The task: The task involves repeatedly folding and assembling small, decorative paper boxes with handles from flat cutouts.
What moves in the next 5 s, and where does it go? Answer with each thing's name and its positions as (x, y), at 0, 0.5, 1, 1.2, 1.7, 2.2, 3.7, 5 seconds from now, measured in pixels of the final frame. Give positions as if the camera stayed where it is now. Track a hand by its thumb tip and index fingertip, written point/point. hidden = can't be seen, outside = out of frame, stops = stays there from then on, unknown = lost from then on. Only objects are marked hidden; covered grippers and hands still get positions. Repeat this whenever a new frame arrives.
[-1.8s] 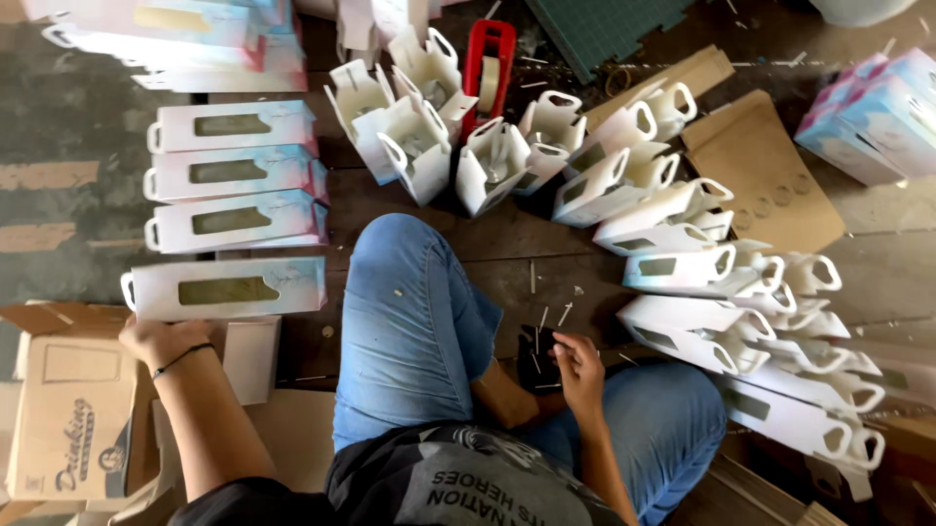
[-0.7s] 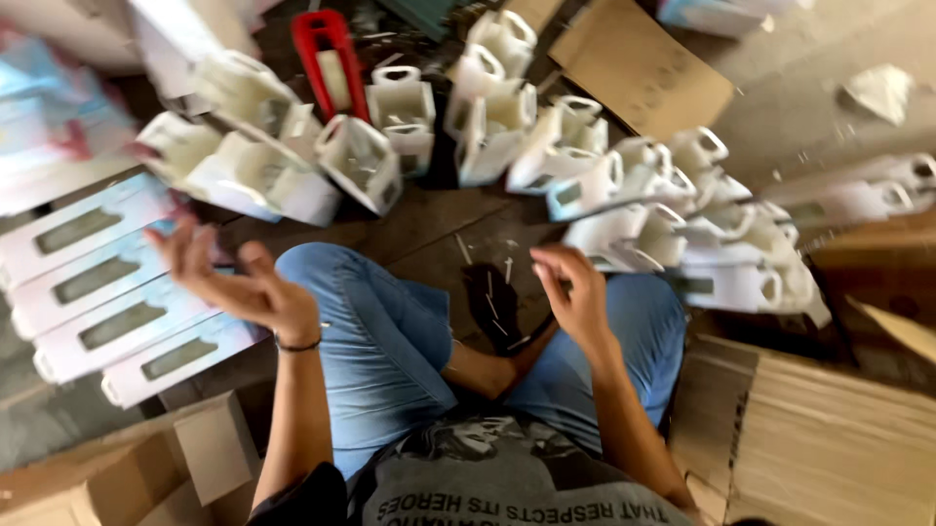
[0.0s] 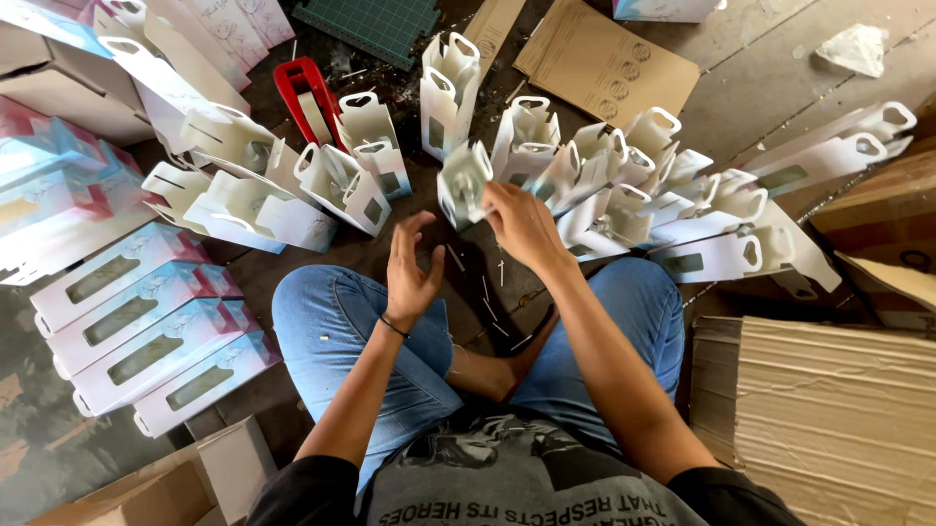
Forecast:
pastel windowed paper box with handle: (465, 187) (508, 292) (503, 298) (515, 311) (529, 299) (522, 300) (485, 271) (482, 294)
left hand: (436, 246)/(429, 217) (509, 314)/(503, 260) (523, 357)/(519, 320) (530, 372)/(530, 327) (540, 371)/(516, 319) (511, 344)/(502, 292) (474, 307)/(447, 237) (464, 299)/(474, 277)
right hand: (489, 209)/(492, 211) (559, 314)/(549, 301) (509, 330)/(503, 311) (513, 329)/(512, 311) (506, 344)/(504, 303) (491, 346)/(491, 284) (527, 295)/(534, 243) (498, 292)/(507, 291)

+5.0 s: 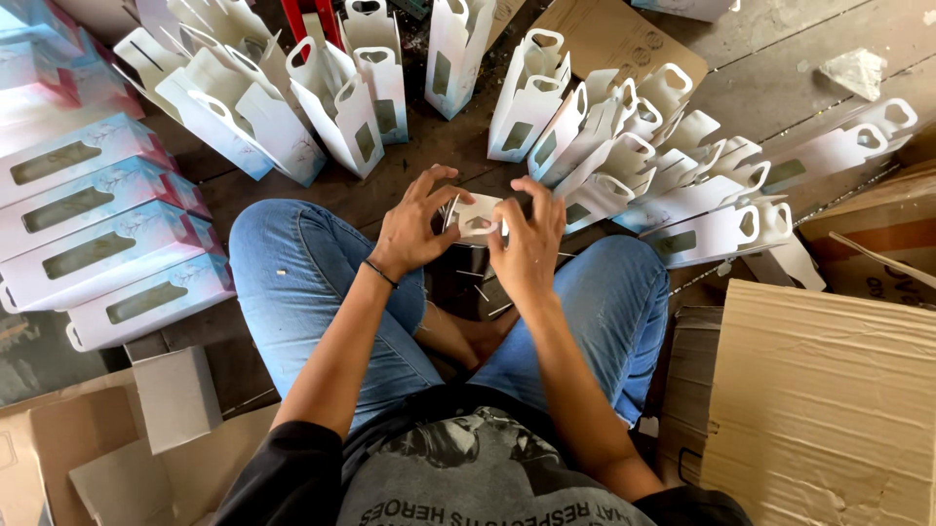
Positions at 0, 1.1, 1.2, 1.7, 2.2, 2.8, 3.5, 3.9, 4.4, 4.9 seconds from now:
left hand: (454, 227)/(468, 203) (462, 195)/(469, 189) (456, 188)/(462, 183) (470, 239)/(487, 170) (469, 236)/(455, 144) (466, 228)/(444, 144) (466, 228)/(463, 150) (467, 217)/(467, 165) (460, 211)/(463, 181) (465, 203)/(460, 206)
right hand: (490, 223)/(501, 216) (475, 231)/(493, 219) (478, 230)/(491, 220) (484, 228)/(496, 223) (481, 220)/(485, 198) (479, 216)/(487, 220) (491, 207)/(490, 205) (501, 205)/(496, 199) (491, 200)/(495, 196) (486, 206)/(487, 202)

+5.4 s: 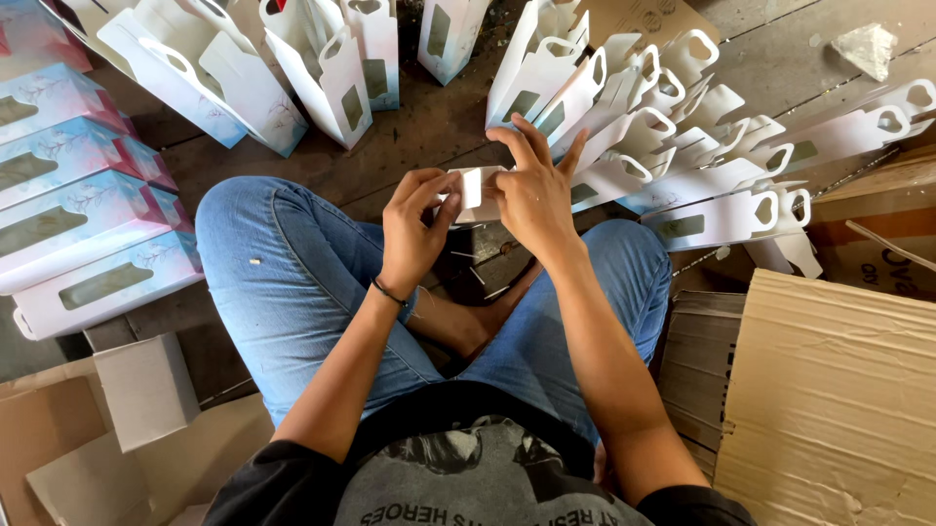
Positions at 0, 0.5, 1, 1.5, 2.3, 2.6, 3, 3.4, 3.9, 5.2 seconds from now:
pastel windowed paper box with handle: (474, 194) (477, 194) (480, 192) (471, 192) (475, 183) (482, 184) (487, 189) (488, 194) (493, 190) (479, 181)
left hand: (454, 194)/(454, 174) (462, 207)/(470, 170) (461, 207)/(470, 171) (444, 210)/(441, 170) (464, 184)/(468, 172) (460, 181)/(458, 182) (460, 188)/(455, 188) (467, 193)/(464, 192) (492, 205)/(492, 197) (483, 179)/(480, 181)
right hand: (489, 193)/(492, 190) (498, 190)/(499, 197) (499, 190)/(502, 187) (486, 186)/(495, 188) (490, 180)/(501, 189) (501, 177)/(497, 170) (502, 209)/(497, 194) (506, 193)/(509, 166) (501, 190)/(506, 185) (501, 179)/(504, 179)

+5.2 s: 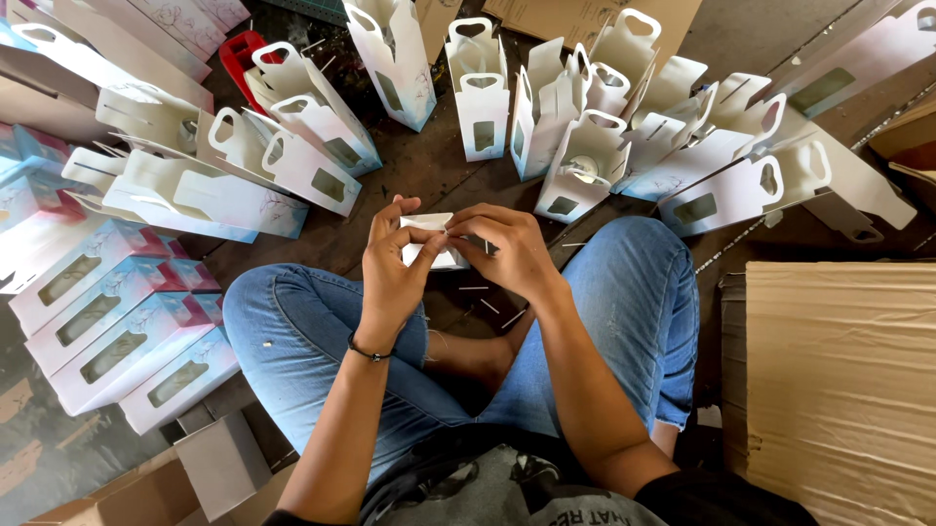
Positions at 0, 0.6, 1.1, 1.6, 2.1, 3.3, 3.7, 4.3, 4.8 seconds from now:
pastel windowed paper box with handle: (433, 240) (440, 246) (453, 239) (449, 240) (471, 242) (462, 249) (472, 247) (467, 246) (476, 245)
left hand: (441, 235)/(441, 236) (450, 239)/(451, 240) (478, 266)/(462, 235) (469, 257)/(459, 238) (483, 269)/(473, 231) (441, 244)/(445, 242) (461, 262)/(456, 249) (443, 249)/(450, 235) (419, 254)/(413, 262)
right hand: (452, 233)/(451, 235) (462, 238)/(463, 242) (476, 227)/(483, 242) (470, 232)/(463, 236) (506, 228)/(505, 215) (480, 250)/(468, 235) (468, 250)/(463, 234) (468, 250)/(463, 244) (497, 238)/(502, 239)

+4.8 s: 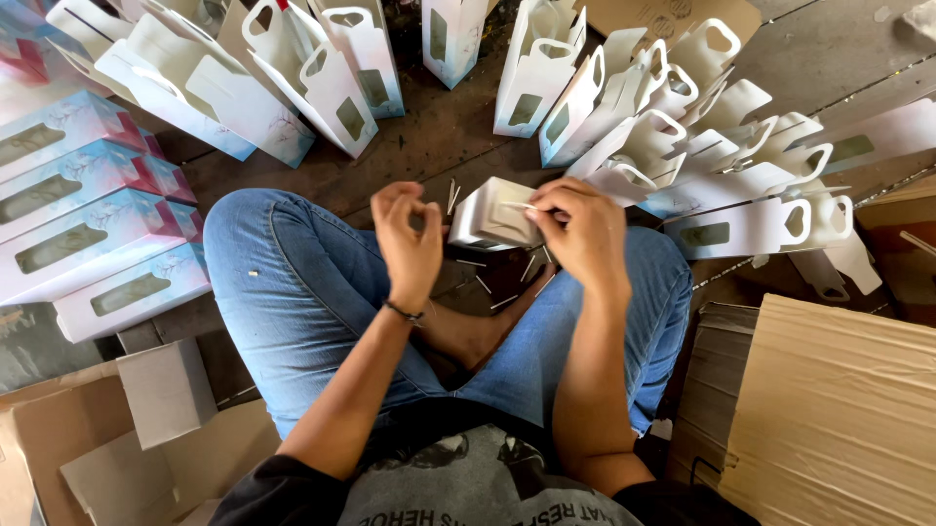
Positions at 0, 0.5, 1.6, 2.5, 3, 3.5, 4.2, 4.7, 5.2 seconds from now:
pastel windowed paper box with handle: (494, 215) (486, 220) (327, 257) (133, 289) (108, 294) stops
left hand: (441, 209)/(433, 216) (467, 221)/(469, 202) (173, 243)/(183, 242) (57, 342)/(39, 330) (9, 284)/outside (443, 228)/(457, 219) (462, 323)/(454, 303) (487, 328)/(471, 315) (513, 211)/(508, 192)
right hand: (527, 212)/(533, 214) (506, 215)/(509, 220) (430, 273)/(440, 218) (454, 270)/(444, 258) (307, 372)/(291, 362) (336, 354)/(319, 329) (663, 303)/(670, 287) (842, 335)/(786, 301) (631, 200)/(611, 186)

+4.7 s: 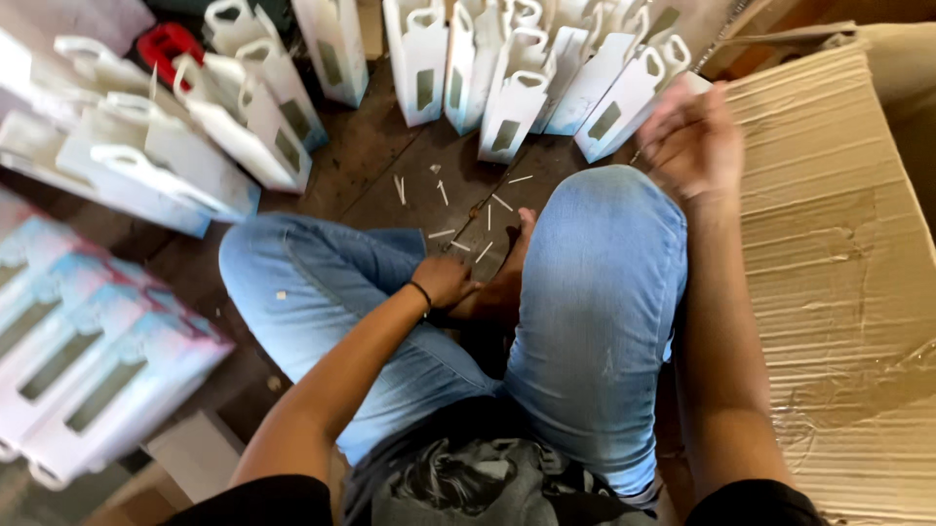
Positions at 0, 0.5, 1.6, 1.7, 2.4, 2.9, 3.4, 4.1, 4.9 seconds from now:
pastel windowed paper box with handle: (513, 110) (513, 110) (494, 138) (489, 150) (489, 214) (487, 215) (487, 215) (466, 188) (448, 184)
left hand: (480, 277)/(462, 279) (447, 116)/(437, 102) (474, 159)/(451, 86) (487, 175)/(455, 94) (479, 216)/(467, 166) (488, 234)/(467, 174) (486, 230)/(461, 156) (452, 197)/(438, 139) (430, 161)/(437, 126)
right hand: (716, 84)/(670, 86) (530, 81)/(511, 77) (500, 110)/(505, 120) (489, 124)/(497, 133) (479, 248)/(470, 176) (470, 272)/(475, 192) (462, 272)/(472, 190) (481, 186)/(461, 131) (449, 129)/(457, 135)

